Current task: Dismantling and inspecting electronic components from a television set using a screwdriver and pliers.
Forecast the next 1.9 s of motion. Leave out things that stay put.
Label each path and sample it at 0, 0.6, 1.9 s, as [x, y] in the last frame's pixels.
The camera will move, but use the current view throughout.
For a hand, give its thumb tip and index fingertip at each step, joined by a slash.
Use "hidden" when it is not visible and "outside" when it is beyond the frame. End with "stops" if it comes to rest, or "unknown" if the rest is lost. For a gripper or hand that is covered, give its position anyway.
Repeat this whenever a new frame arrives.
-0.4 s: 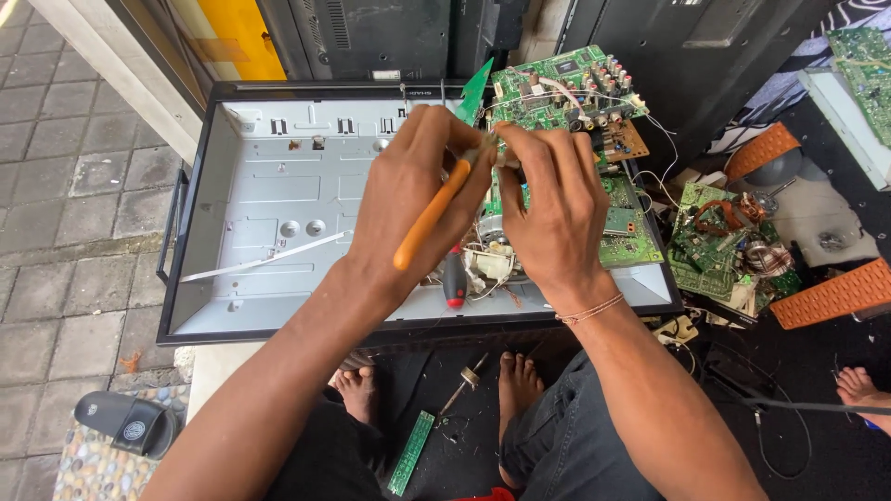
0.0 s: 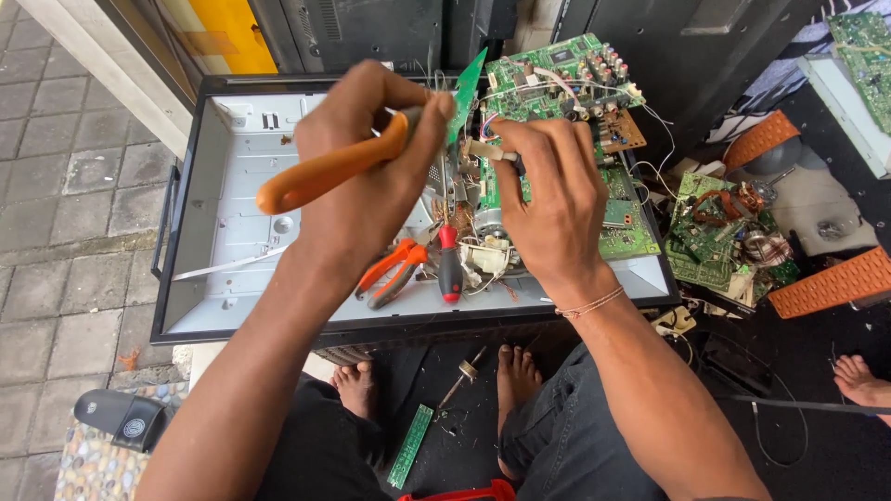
orange-handled cutting pliers: [355, 157] [410, 132] [468, 191]
small beige plastic spindle component: [486, 150] [509, 125] [480, 135]
left hand: [453, 118]/[434, 129] [444, 144]/[422, 176] [446, 174]/[462, 99]
right hand: [498, 157]/[495, 129] [495, 154]/[503, 113] [494, 186]/[478, 122]

